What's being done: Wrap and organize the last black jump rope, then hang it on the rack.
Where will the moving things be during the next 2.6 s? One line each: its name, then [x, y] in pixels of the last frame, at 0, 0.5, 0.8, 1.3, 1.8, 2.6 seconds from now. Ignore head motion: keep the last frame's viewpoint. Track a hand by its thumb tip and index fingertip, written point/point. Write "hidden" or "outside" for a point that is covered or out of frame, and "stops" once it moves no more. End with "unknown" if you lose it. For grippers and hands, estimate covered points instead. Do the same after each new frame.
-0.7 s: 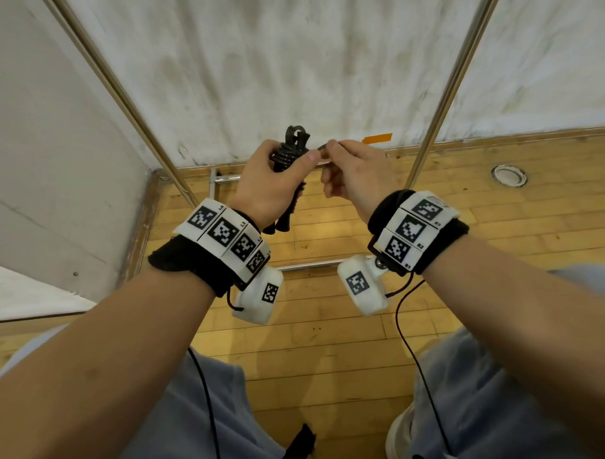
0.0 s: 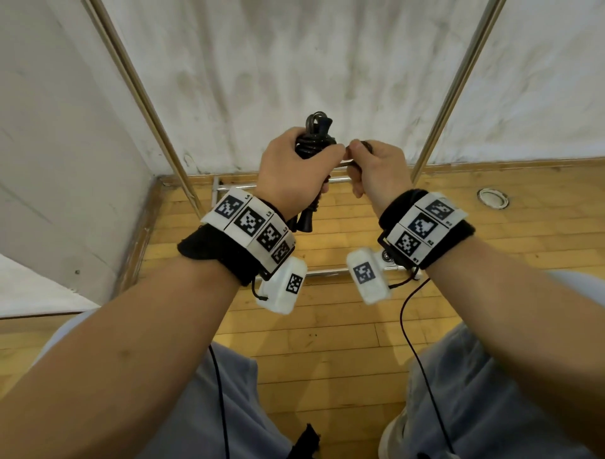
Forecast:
bundled black jump rope: [312, 156] [300, 177] [308, 177] [414, 118] outside hidden
left hand: [339, 144]/[329, 145] [325, 161]/[308, 153] [339, 146]/[325, 126] [422, 40]/[408, 69] outside unknown
right hand: [353, 142]/[342, 161] [337, 139]/[334, 149] [338, 122]/[333, 133] outside outside unknown

